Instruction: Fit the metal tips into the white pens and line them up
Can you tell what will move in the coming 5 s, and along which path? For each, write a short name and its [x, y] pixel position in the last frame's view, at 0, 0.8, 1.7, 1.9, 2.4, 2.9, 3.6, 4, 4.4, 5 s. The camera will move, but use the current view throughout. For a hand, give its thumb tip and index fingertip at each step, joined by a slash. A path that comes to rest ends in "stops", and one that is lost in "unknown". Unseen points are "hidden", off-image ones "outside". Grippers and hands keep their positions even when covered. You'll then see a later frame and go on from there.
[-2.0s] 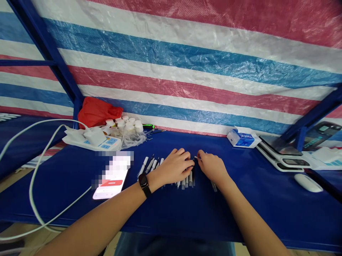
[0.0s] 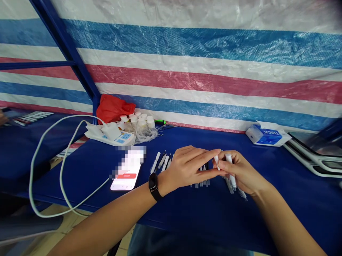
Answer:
white pen barrel: [231, 171] [231, 172] [225, 175] [225, 175] [226, 176] [216, 149] [197, 152] [205, 152] [207, 154] [206, 159]
left hand: [222, 168]/[222, 153] [220, 163]/[221, 152] [220, 162]/[222, 157] [221, 164]/[224, 156] [222, 167]/[226, 162] [208, 142]/[199, 143] [202, 136]/[194, 139] [212, 152]/[207, 153] [214, 155]/[209, 156] [218, 160]/[209, 160]
right hand: [216, 162]/[216, 171] [214, 156]/[218, 165] [207, 171]/[217, 177] [209, 175]/[210, 181] [206, 178]/[193, 166] [224, 160]/[209, 143] [210, 156]/[209, 159] [210, 162]/[212, 166] [211, 164]/[212, 168] [224, 145]/[225, 147]

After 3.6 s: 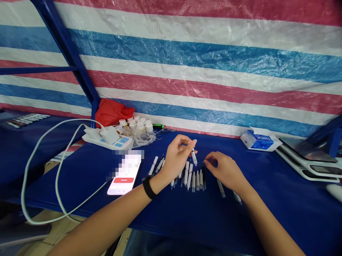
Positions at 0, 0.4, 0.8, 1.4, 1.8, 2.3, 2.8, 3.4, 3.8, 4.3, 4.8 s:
white pen barrel: [193, 156] [201, 156] [202, 158] [202, 163] [199, 160] [201, 164] [202, 164] [202, 166] [202, 167] [203, 168] [201, 166]
grey pen grip with metal tip and refill: hidden hidden hidden [223, 147] [226, 147] [234, 147] [228, 149] [224, 151] [225, 151] [229, 150] [216, 155]
left hand: [198, 141]/[191, 144] [208, 156]/[203, 157] [210, 159]/[205, 161] [213, 164]/[205, 164] [210, 160]/[203, 160] [209, 164]/[204, 165] [212, 164]/[206, 165] [211, 166]/[206, 167] [211, 168]/[205, 169] [212, 169]/[207, 169] [211, 165]/[210, 164]
right hand: [206, 160]/[205, 163] [207, 167]/[208, 170] [207, 168]/[209, 172] [218, 150]/[220, 151] [222, 147]/[219, 135] [233, 140]/[229, 139] [227, 142]/[222, 144] [221, 145]/[215, 147] [224, 145]/[218, 147] [231, 142]/[223, 144] [215, 148]/[205, 150]

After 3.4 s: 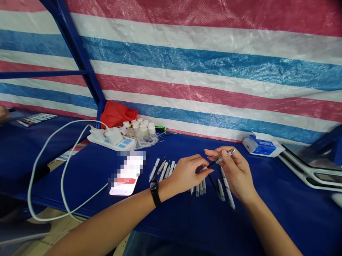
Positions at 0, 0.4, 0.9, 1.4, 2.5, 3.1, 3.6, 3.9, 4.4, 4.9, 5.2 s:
white pen barrel: [203, 169] [203, 171] [204, 172] [202, 169] [202, 185] [198, 179] [198, 166] [201, 163] [202, 166] stops
grey pen grip with metal tip and refill: [226, 156] [226, 156] [231, 155] [217, 159] [217, 160] [212, 156] [214, 156] [213, 155] [214, 162] stops
left hand: [212, 170]/[207, 171] [212, 172]/[206, 173] [213, 173]/[208, 173] [213, 169]/[212, 168] [223, 174]/[219, 167] [218, 167]/[212, 164] [218, 165]/[209, 160] [211, 161]/[204, 172] [213, 166]/[208, 174] [211, 164]/[203, 172] [211, 166]/[210, 172]
right hand: [222, 150]/[217, 151] [225, 150]/[219, 152] [232, 146]/[225, 148] [217, 153]/[207, 154] [217, 155]/[199, 148] [214, 153]/[210, 149] [217, 153]/[215, 152] [218, 152]/[213, 149] [215, 151]/[219, 162] stops

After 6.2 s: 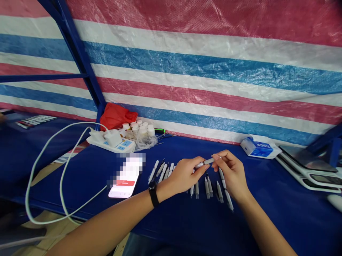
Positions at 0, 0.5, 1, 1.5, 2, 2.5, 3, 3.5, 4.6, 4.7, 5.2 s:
right hand: [213, 155]/[214, 161] [216, 155]/[212, 159] [213, 155]/[214, 161] [214, 156]/[212, 158] [214, 155]/[214, 161] [212, 154]/[217, 164] [212, 156]/[214, 160] [213, 154]/[214, 162] [211, 156]/[215, 166] [211, 156]/[218, 167] [211, 156]/[212, 161]

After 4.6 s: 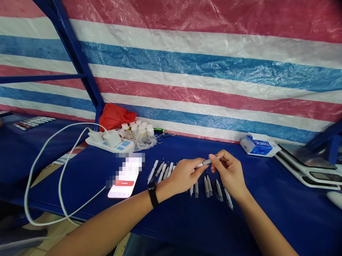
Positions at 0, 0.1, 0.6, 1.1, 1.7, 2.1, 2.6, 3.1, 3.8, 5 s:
white pen barrel: [199, 165] [200, 165] [200, 165] [200, 166] [200, 165] [201, 165] [200, 164] [200, 163] [199, 163] [224, 192]
grey pen grip with metal tip and refill: [208, 161] [209, 161] [209, 161] [209, 163] [208, 162] [208, 162] [208, 161] [208, 160] [209, 159] [219, 167]
left hand: [205, 165]/[205, 172] [207, 166]/[205, 173] [205, 165]/[205, 172] [207, 166]/[204, 173] [206, 165]/[206, 172] [206, 166]/[206, 170] [204, 165]/[204, 171] [202, 164]/[201, 172] [202, 163]/[201, 171] [195, 161]/[192, 167]
right hand: [209, 155]/[214, 164] [209, 155]/[217, 166] [210, 155]/[211, 160] [210, 154]/[218, 166] [208, 155]/[214, 164] [209, 155]/[216, 165] [209, 154]/[218, 165] [208, 154]/[211, 161] [205, 156]/[205, 160] [215, 166]/[215, 158]

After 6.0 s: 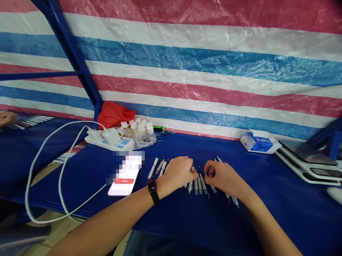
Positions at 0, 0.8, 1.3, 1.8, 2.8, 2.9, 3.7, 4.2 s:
white pen barrel: [191, 183] [191, 179] [195, 173] [203, 163] stops
grey pen grip with metal tip and refill: [213, 187] [209, 169] [210, 171] [237, 150] [238, 150] [234, 151] [228, 151] [231, 151]
left hand: [192, 170]/[189, 174] [197, 172]/[192, 172] [199, 166]/[197, 165] [206, 164]/[205, 166] [205, 162]/[209, 159] stops
right hand: [208, 178]/[205, 175] [202, 167]/[207, 171] [206, 174]/[208, 176] [233, 145]/[236, 150] [236, 145]/[236, 150] [231, 146]/[231, 151] [225, 147]/[218, 153] [229, 143]/[223, 141]

